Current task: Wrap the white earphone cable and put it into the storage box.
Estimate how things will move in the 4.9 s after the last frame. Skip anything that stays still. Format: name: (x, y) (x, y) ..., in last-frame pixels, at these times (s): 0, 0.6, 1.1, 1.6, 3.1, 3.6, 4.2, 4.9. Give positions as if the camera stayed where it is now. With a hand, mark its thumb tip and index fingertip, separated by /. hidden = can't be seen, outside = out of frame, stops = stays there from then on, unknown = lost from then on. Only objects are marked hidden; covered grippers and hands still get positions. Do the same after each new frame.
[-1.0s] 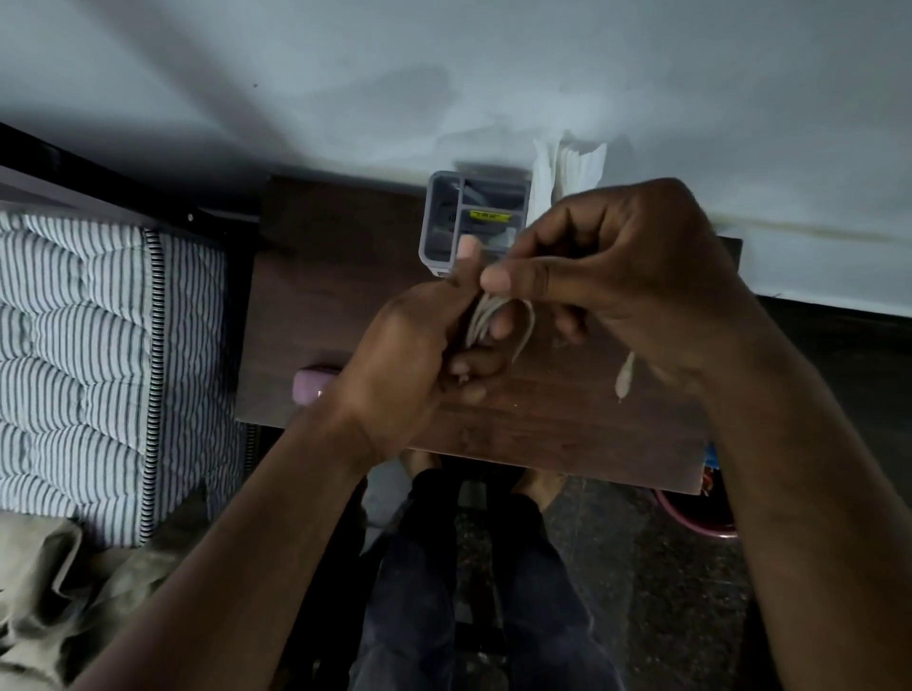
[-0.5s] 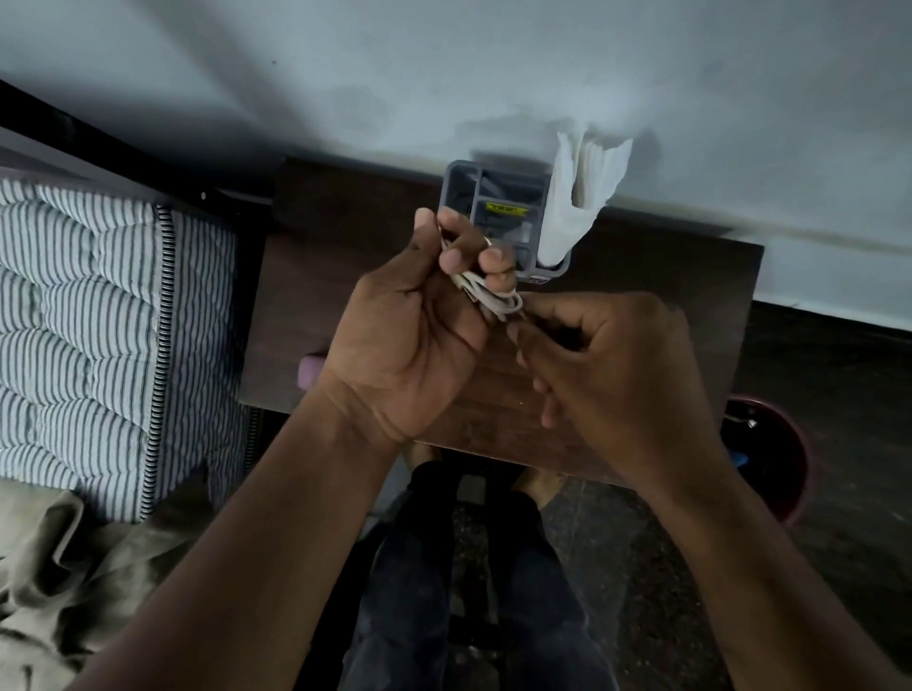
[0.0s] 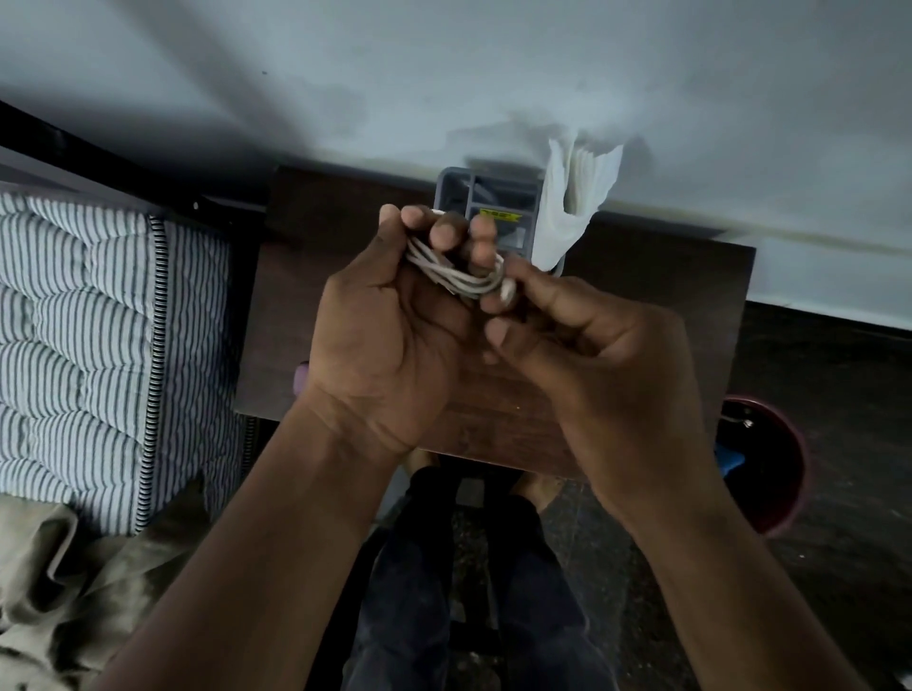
white earphone cable: (456, 274) (447, 271) (459, 248) (432, 200) (457, 209) (454, 213) (460, 226) (460, 226)
left hand: (403, 208)/(442, 227) (411, 228)/(436, 238) (417, 199)/(467, 235) (438, 189)/(441, 194) (436, 217)/(444, 207) (438, 213)/(437, 206) (417, 223)/(418, 209) (382, 367)/(379, 344)
right hand: (492, 327)/(501, 268) (492, 299)/(495, 266) (450, 289)/(452, 266) (447, 204)/(434, 228) (464, 208)/(450, 221) (458, 212)/(458, 213) (469, 232)/(473, 226) (400, 385)/(441, 313)

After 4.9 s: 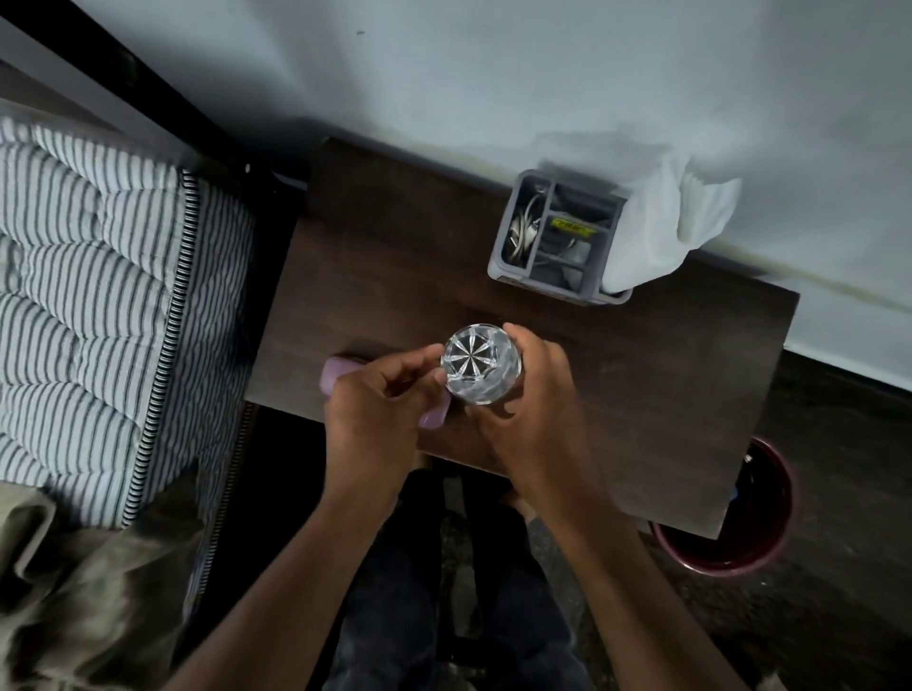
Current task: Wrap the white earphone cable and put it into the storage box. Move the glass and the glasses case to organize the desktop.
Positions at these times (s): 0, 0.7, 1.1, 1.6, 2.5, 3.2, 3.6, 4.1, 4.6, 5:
clear drinking glass: (480, 363) (622, 376) (760, 309) (755, 302) (750, 307) stops
purple glasses case: (373, 388) (373, 388) (373, 388) (373, 388) (373, 388) (373, 388) (387, 362) (405, 223) (413, 223) (420, 223)
gray storage box with tissues: (564, 241) (564, 241) (564, 241) (564, 241) (594, 258) stops
left hand: (441, 375)/(437, 349) (606, 370)/(599, 339) (750, 349)/(741, 274) (751, 348)/(740, 259) (540, 189)/(525, 225) (291, 370)/(304, 343) (325, 373)/(323, 344) (366, 227)/(370, 222) (377, 227)/(366, 219) (433, 257)/(434, 227)
right hand: (457, 396)/(506, 323) (591, 385)/(637, 341) (739, 322)/(795, 285) (733, 319)/(806, 276) (642, 310)/(627, 317) (449, 412)/(456, 391) (414, 401)/(453, 349) (433, 258)/(485, 217) (468, 272)/(508, 202) (552, 371)/(568, 334)

